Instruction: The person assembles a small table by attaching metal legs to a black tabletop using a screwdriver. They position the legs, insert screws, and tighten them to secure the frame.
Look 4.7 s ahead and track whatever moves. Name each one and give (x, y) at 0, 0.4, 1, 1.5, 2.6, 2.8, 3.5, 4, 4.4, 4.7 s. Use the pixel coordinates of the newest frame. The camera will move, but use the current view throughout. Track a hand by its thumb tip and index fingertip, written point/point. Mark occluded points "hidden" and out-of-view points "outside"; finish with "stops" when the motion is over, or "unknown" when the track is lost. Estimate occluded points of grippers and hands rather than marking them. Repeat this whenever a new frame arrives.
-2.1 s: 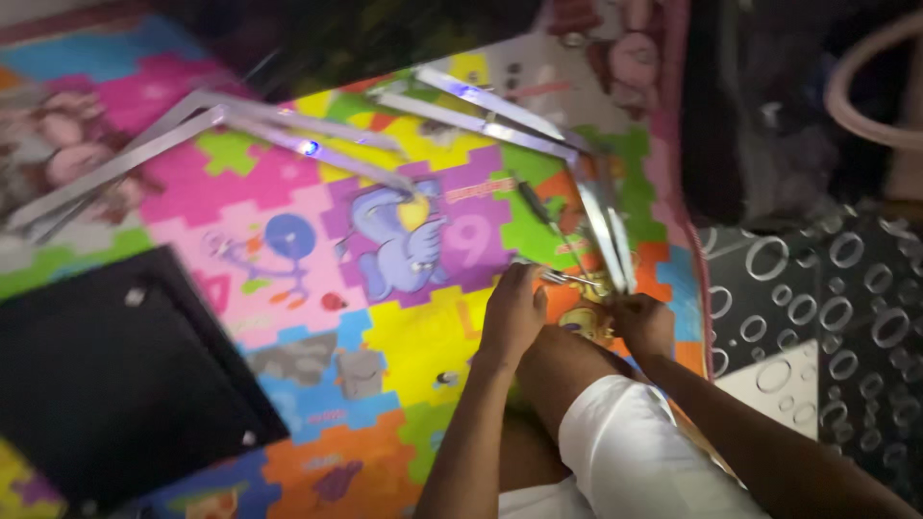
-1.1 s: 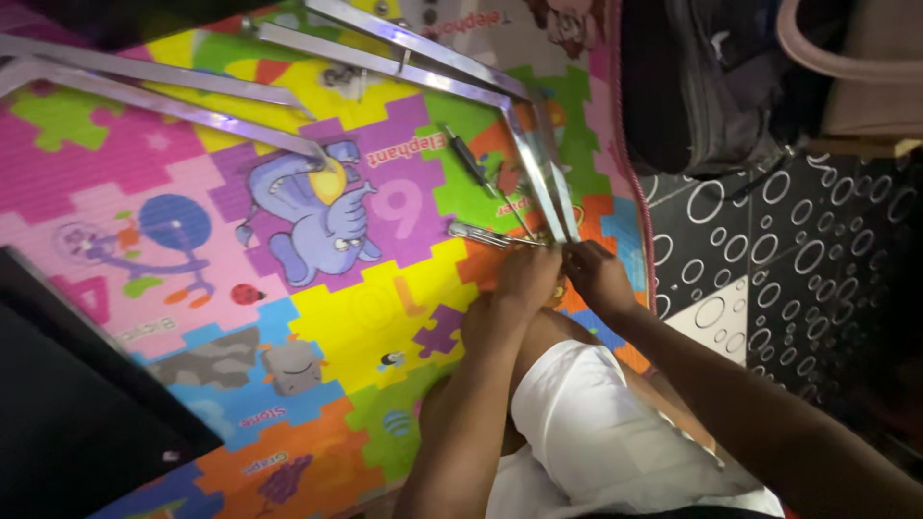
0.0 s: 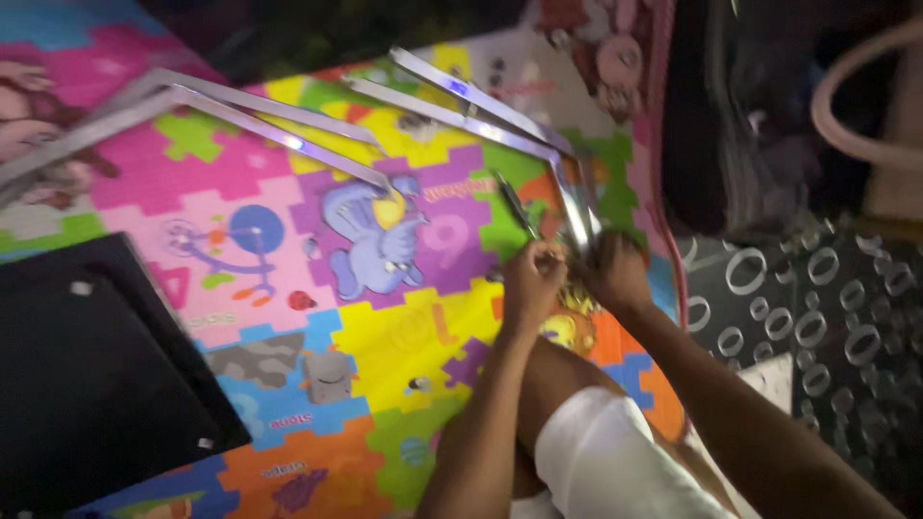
bent chrome table leg: (534, 141) (488, 140) (510, 197) (466, 212) (558, 156) (540, 149) (384, 217) hidden hidden hidden
small metal screw: (545, 261) (476, 264) (277, 348) (305, 336) (297, 283) (240, 296) outside outside outside outside
left hand: (563, 259)/(559, 252) (484, 263)/(479, 256) (282, 354)/(272, 353) (306, 335)/(295, 334) (300, 281)/(290, 274) (242, 292)/(226, 289) outside outside outside outside
right hand: (572, 261)/(603, 245) (550, 261)/(574, 244) (499, 269)/(510, 245) (572, 296)/(583, 276) (593, 276)/(618, 274) (573, 266)/(600, 264) (284, 264)/(284, 266) outside (13, 304)/(8, 297) (20, 302)/(16, 292)

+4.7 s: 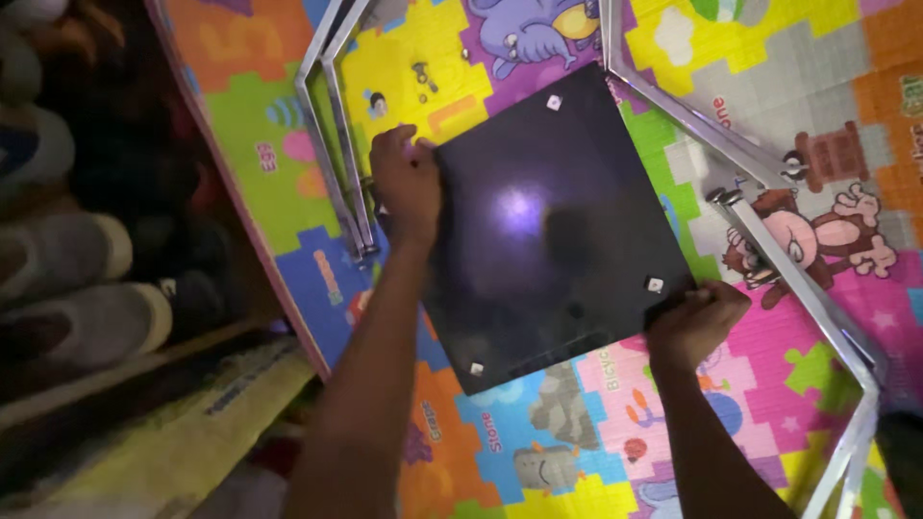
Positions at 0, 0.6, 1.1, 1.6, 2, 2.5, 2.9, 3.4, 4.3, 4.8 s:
left hand: (416, 137)/(407, 123) (408, 125)/(409, 96) (414, 130)/(413, 120) (413, 133)/(415, 132) (414, 133)/(415, 124) (408, 130)/(407, 125) (401, 128)/(407, 128) (405, 109)/(408, 111) (604, 216)/(614, 199) outside
right hand: (704, 289)/(708, 283) (612, 221)/(617, 209) (467, 94)/(476, 73) (442, 105)/(433, 76) (419, 127)/(401, 74) (412, 106)/(396, 90) (400, 103)/(383, 77) (421, 91)/(425, 76) outside outside

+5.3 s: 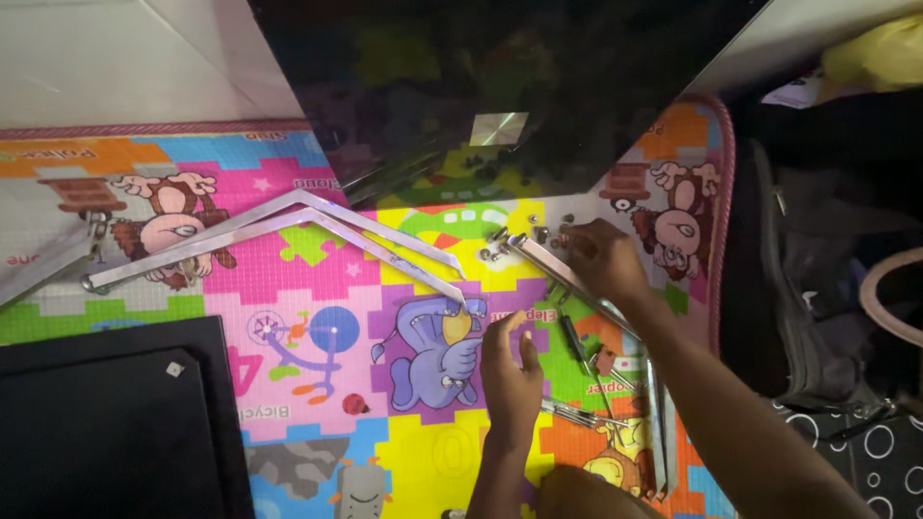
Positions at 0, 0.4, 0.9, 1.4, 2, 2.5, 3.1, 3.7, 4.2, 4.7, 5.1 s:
handful of metal bolts and washers: (565, 231) (568, 232) (599, 242) (575, 231) (587, 239) (532, 271) (426, 331) (227, 480) outside hidden hidden
left hand: (525, 336)/(516, 315) (528, 356)/(511, 330) (540, 358)/(517, 330) (539, 358)/(517, 330) (542, 358)/(518, 331) (540, 358)/(515, 332) (302, 403)/(302, 388) outside outside outside outside
right hand: (571, 251)/(568, 233) (569, 251)/(565, 240) (612, 236)/(605, 231) (572, 229)/(578, 228) (607, 220)/(601, 221) (562, 219)/(567, 215) (441, 274)/(400, 312) (217, 417)/(176, 480) outside outside outside

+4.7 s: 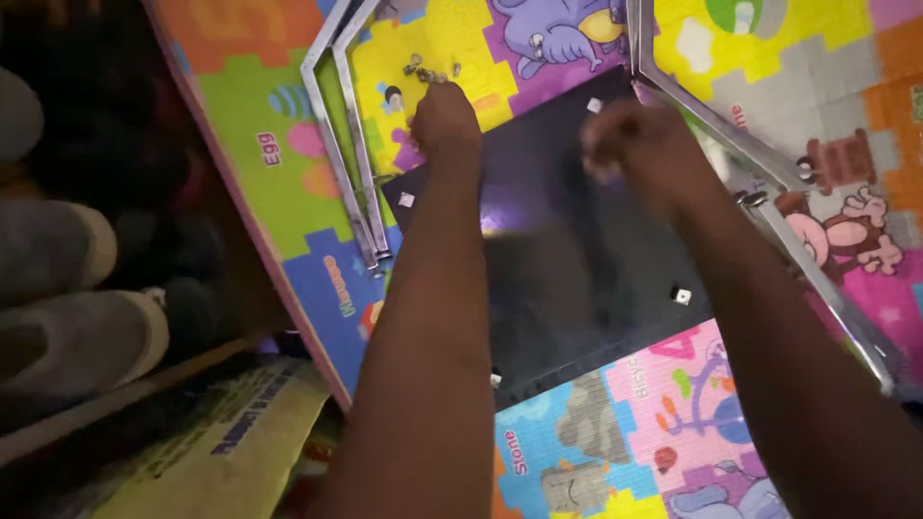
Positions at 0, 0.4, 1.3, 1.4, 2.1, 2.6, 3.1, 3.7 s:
left hand: (444, 86)/(444, 89) (450, 108)/(453, 113) (447, 69)/(449, 78) (442, 52)/(441, 61) (396, 74)/(391, 91) (613, 449)/(658, 385) (581, 482)/(628, 400) (569, 480)/(627, 399)
right hand: (599, 135)/(597, 142) (536, 31)/(529, 26) (700, 228)/(690, 244) (690, 362)/(676, 367) (649, 351)/(636, 362) (655, 416)/(644, 422) outside (699, 518)/outside

